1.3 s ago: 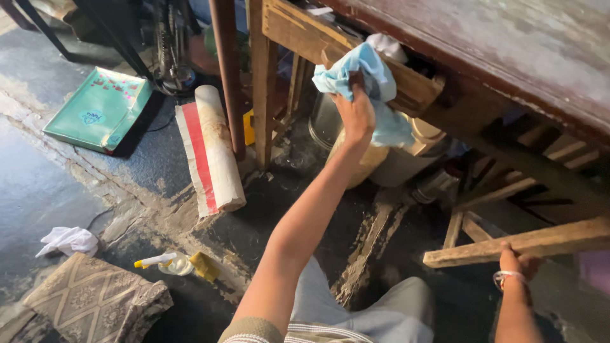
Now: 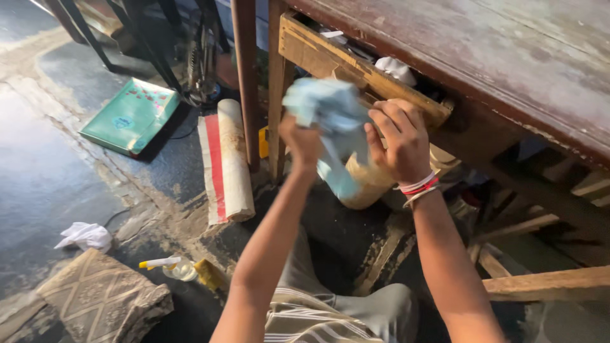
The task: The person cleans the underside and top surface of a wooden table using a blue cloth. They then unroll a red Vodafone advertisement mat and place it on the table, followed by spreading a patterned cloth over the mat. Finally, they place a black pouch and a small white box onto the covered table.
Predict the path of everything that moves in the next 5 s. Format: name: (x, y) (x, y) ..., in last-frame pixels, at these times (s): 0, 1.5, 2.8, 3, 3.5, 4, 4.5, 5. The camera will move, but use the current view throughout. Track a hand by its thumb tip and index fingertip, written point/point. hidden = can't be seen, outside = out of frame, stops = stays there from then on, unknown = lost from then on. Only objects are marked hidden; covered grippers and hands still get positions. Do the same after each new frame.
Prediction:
light blue cloth: (329, 119) (264, 68) (287, 191) (306, 153) (290, 188) (310, 182) (313, 166) (324, 140)
left hand: (316, 117)/(318, 110) (269, 85)/(258, 63) (282, 191)/(281, 188) (291, 160)/(303, 159) (282, 203)/(285, 196) (291, 222)/(293, 218) (299, 220)/(301, 216) (299, 213)/(302, 211)
right hand: (370, 122)/(372, 111) (333, 104)/(326, 99) (327, 142)/(323, 136) (323, 143)/(320, 137) (281, 215)/(289, 185) (308, 184)/(316, 174) (316, 163)/(319, 165) (323, 143)/(331, 139)

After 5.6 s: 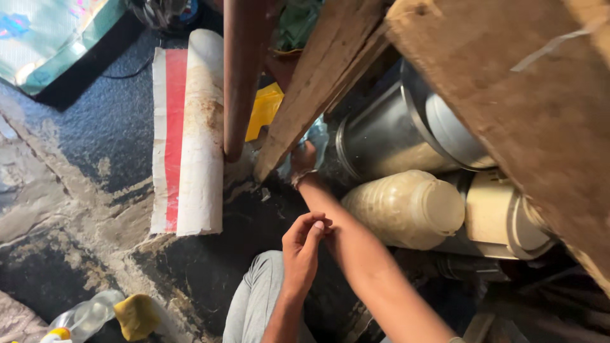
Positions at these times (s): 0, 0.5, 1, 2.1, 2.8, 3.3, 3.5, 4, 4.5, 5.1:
light blue cloth: (313, 141) (301, 182) (450, 256) hidden hidden hidden hidden outside outside outside
left hand: (320, 225)/(324, 217) (309, 234)/(313, 224) (442, 289)/(447, 254) unknown
right hand: (292, 140)/(294, 145) (316, 196)/(307, 187) (432, 287)/(440, 254) unknown

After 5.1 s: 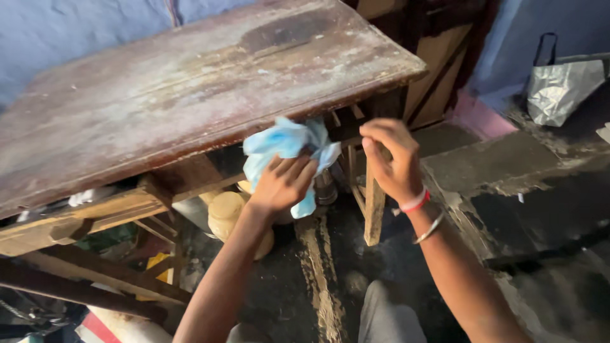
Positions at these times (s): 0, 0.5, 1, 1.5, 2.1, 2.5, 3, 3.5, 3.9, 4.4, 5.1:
light blue cloth: (284, 151) (218, 143) (230, 170) (246, 172) (298, 172) (333, 189) (343, 234) (330, 281) outside outside outside
left hand: (307, 169)/(314, 157) (246, 138)/(253, 127) (249, 168)/(254, 155) (258, 179)/(262, 166) (308, 192)/(308, 164) (340, 173)/(326, 161) (334, 203)/(339, 200) (313, 248)/(314, 247) (264, 320)/(263, 337) outside outside
right hand: (365, 139)/(363, 129) (325, 84)/(327, 60) (317, 101)/(321, 82) (320, 106)/(322, 89) (316, 140)/(301, 136) (339, 155)/(328, 172) (336, 172)/(344, 188) (317, 226)/(323, 239) (278, 290)/(279, 301) outside outside

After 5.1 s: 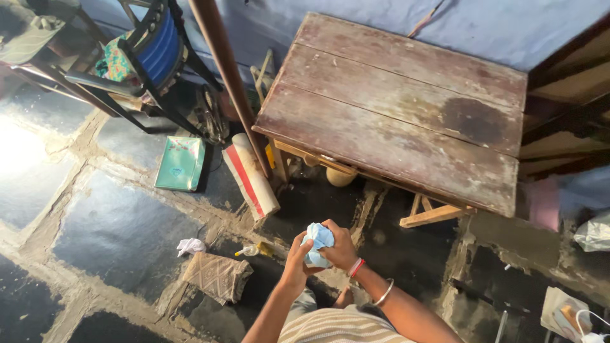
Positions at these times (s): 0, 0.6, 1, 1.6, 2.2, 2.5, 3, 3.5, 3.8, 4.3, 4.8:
light blue cloth: (318, 243) (300, 203) (283, 145) (276, 134) (269, 106) (270, 107) (283, 152) (305, 174) (275, 158) (230, 157) (190, 148)
left hand: (309, 241)/(313, 231) (299, 204)/(296, 195) (282, 163)/(277, 143) (281, 148)/(278, 129) (272, 110)/(271, 99) (276, 115)/(274, 102) (280, 152)/(272, 147) (297, 167)/(291, 171) (263, 154)/(261, 154) (231, 165)/(231, 159) (187, 149)/(185, 145)
right hand: (316, 245)/(318, 229) (303, 213)/(307, 186) (340, 183)/(343, 168) (347, 171)/(339, 145) (352, 170)/(341, 147) (353, 168)/(342, 145) (355, 161)/(344, 137) (307, 176)/(298, 156) (272, 160)/(271, 140) (234, 162)/(234, 146) (219, 108)/(227, 89)

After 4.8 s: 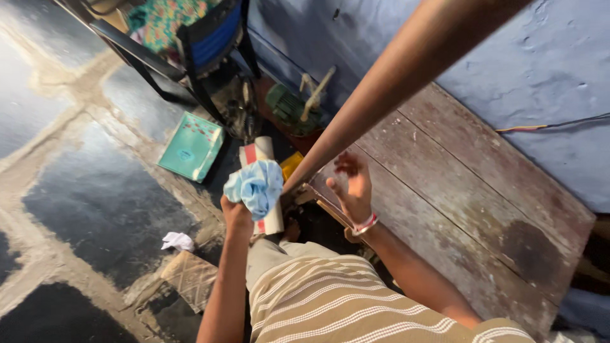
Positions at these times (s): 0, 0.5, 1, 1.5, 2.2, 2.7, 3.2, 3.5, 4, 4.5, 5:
light blue cloth: (255, 187) (287, 147) (316, 137) (326, 141) (356, 161) (366, 154) (341, 162) (341, 158) (339, 166) (331, 157) (298, 188)
left hand: (253, 189)/(249, 179) (267, 127)/(267, 120) (286, 104)/(289, 103) (303, 103)/(308, 104) (340, 139)/(334, 144) (347, 135)/(345, 136) (326, 142)/(321, 145) (333, 139)/(328, 141) (336, 142)/(333, 145) (319, 140)/(328, 134) (296, 176)/(302, 176)
right hand: (330, 185)/(344, 158) (344, 143)/(339, 136) (311, 108)/(319, 99) (311, 105)/(316, 90) (338, 100)/(331, 93) (333, 102)/(334, 96) (335, 105)/(335, 99) (333, 100)/(334, 95) (333, 95)/(335, 94) stops

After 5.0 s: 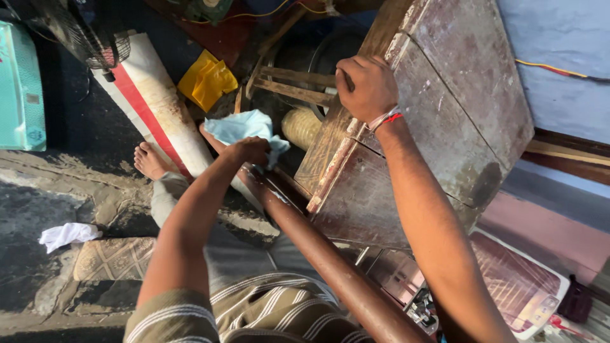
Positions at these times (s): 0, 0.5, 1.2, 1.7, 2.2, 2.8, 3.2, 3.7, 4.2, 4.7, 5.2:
light blue cloth: (246, 131) (240, 133) (235, 125) (108, 206) (104, 261) (99, 241) stops
rolled white mat with red stripe: (157, 110) (157, 110) (157, 110) (157, 110) (157, 110) (157, 110) (157, 110) (157, 110) (157, 110) (138, 136) (171, 247)
left hand: (265, 166)/(269, 154) (262, 158)/(260, 155) (222, 194)/(220, 177) (114, 302)/(93, 297) outside (266, 334)/(260, 325) (247, 342)/(243, 334) (199, 269)/(198, 261) (199, 223)/(199, 216) (175, 222)/(163, 221) (117, 339)/(132, 314)
right hand: (338, 70)/(339, 69) (330, 62)/(332, 64) (328, 62)/(332, 62) (316, 119)/(316, 109) (361, 213)/(357, 196) (304, 301)/(297, 291) (263, 252)/(260, 244) (221, 198)/(221, 187) (177, 151)/(194, 120) (164, 165)/(176, 149) (215, 299)/(198, 271)

